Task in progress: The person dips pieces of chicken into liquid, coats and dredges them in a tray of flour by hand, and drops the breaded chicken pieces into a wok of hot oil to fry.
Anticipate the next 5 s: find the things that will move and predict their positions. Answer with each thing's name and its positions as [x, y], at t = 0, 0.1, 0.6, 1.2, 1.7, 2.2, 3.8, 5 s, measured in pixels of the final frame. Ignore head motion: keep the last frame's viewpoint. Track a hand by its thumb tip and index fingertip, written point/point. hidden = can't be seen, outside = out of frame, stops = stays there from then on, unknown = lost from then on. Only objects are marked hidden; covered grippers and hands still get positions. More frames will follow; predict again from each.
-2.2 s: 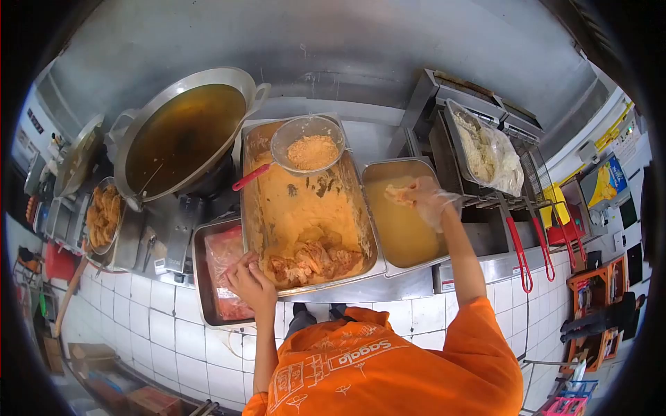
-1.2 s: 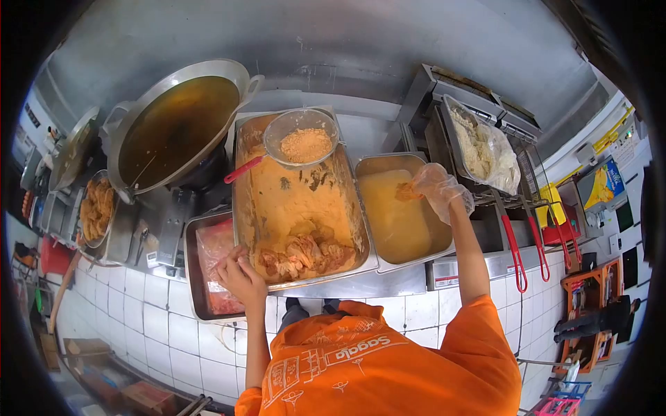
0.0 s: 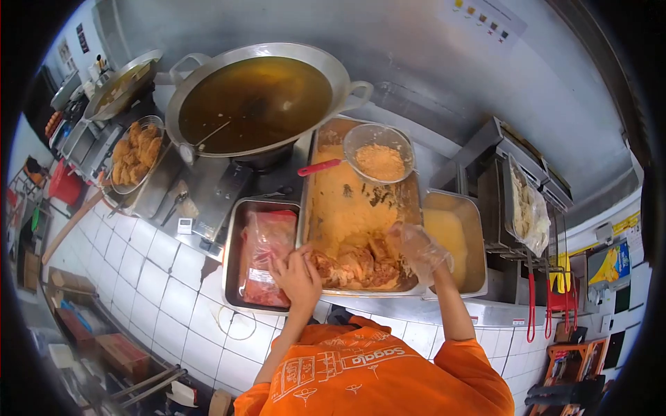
right hand: [391, 242]/[389, 235] [381, 224]/[382, 218] [364, 183]/[367, 178] [325, 203]/[320, 195] [326, 252]/[315, 251] [376, 239]/[362, 228] [321, 251]/[321, 256] [388, 231]/[394, 222]

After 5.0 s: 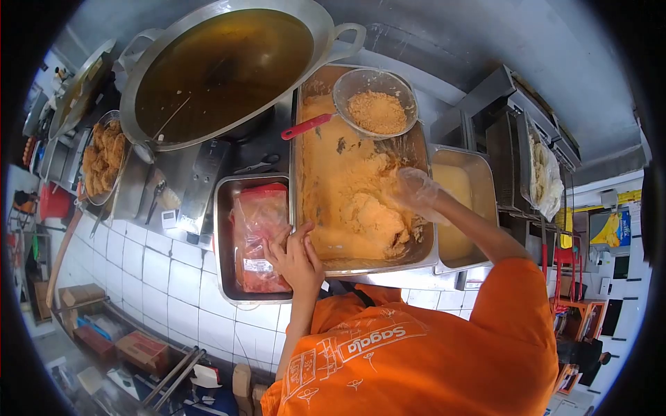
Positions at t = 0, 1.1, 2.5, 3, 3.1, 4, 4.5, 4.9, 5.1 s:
pile of chicken pieces: [377, 218] [351, 221] [359, 193] [349, 191] [349, 191] [344, 196] [351, 197] [341, 203] [340, 207]
right hand: [393, 196]/[399, 183] [353, 196]/[344, 203] [389, 189]/[387, 182] [365, 255]/[356, 243] [340, 254]/[332, 247] [358, 205]/[370, 182] [379, 195]/[385, 185] [362, 250]/[366, 226] [354, 260]/[356, 240]

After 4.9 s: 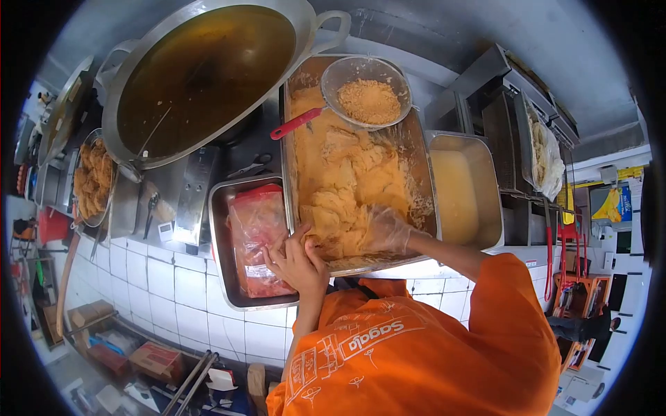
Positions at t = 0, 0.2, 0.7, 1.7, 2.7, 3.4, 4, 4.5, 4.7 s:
right hand: [364, 245]/[367, 219] [358, 256]/[358, 235] [367, 244]/[375, 225] [355, 259]/[342, 245] [385, 197]/[384, 177] [369, 214]/[374, 206] [394, 223]/[396, 221] [351, 257]/[340, 248] [380, 228]/[371, 214]

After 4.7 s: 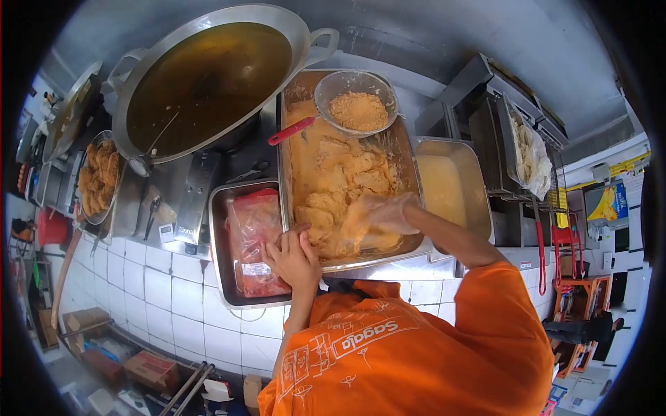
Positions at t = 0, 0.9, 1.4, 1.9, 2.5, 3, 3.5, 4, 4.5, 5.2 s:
pile of chicken pieces: [339, 196] [338, 190] [337, 192] [338, 189] [343, 184] [345, 190] [336, 187] [336, 193] [330, 196] [323, 183]
right hand: [371, 229]/[363, 217] [379, 198]/[381, 193] [372, 209]/[374, 199] [371, 201]/[369, 191] [373, 212]/[375, 201] [365, 221]/[368, 209] [385, 200]/[386, 191] [372, 233]/[377, 216] [360, 249]/[370, 238] [366, 191]/[371, 194]

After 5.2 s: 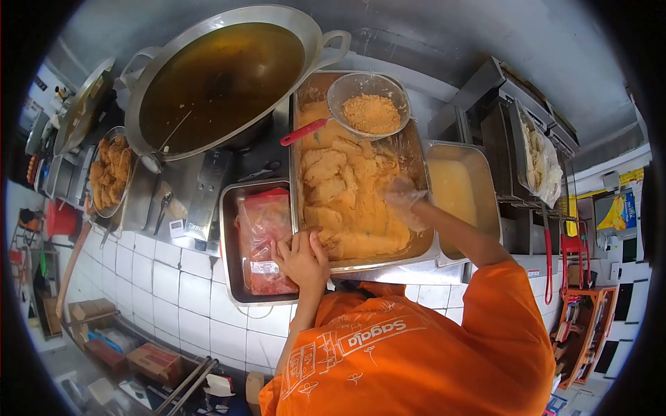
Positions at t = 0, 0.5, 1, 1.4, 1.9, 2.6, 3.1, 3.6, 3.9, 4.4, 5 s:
right hand: [376, 194]/[382, 197] [367, 247]/[357, 227] [367, 244]/[369, 238] [354, 251]/[351, 235] [361, 192]/[369, 175] [350, 196]/[349, 179] [358, 182]/[360, 170] [344, 219]/[349, 213] [386, 207]/[393, 201] [384, 212]/[382, 195] [357, 225]/[357, 201]

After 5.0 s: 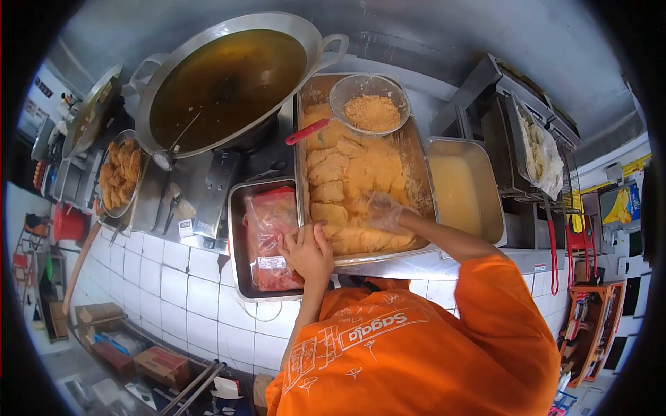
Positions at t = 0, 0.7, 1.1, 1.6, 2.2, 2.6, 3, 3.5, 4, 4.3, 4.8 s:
right hand: [361, 221]/[361, 198] [383, 245]/[375, 228] [384, 207]/[376, 174] [374, 218]/[358, 195] [398, 225]/[400, 222] [379, 240]/[375, 234] [378, 176]/[374, 166] [385, 173]/[377, 157] [365, 181]/[367, 168] [357, 193]/[360, 176] [295, 196]/[293, 176]

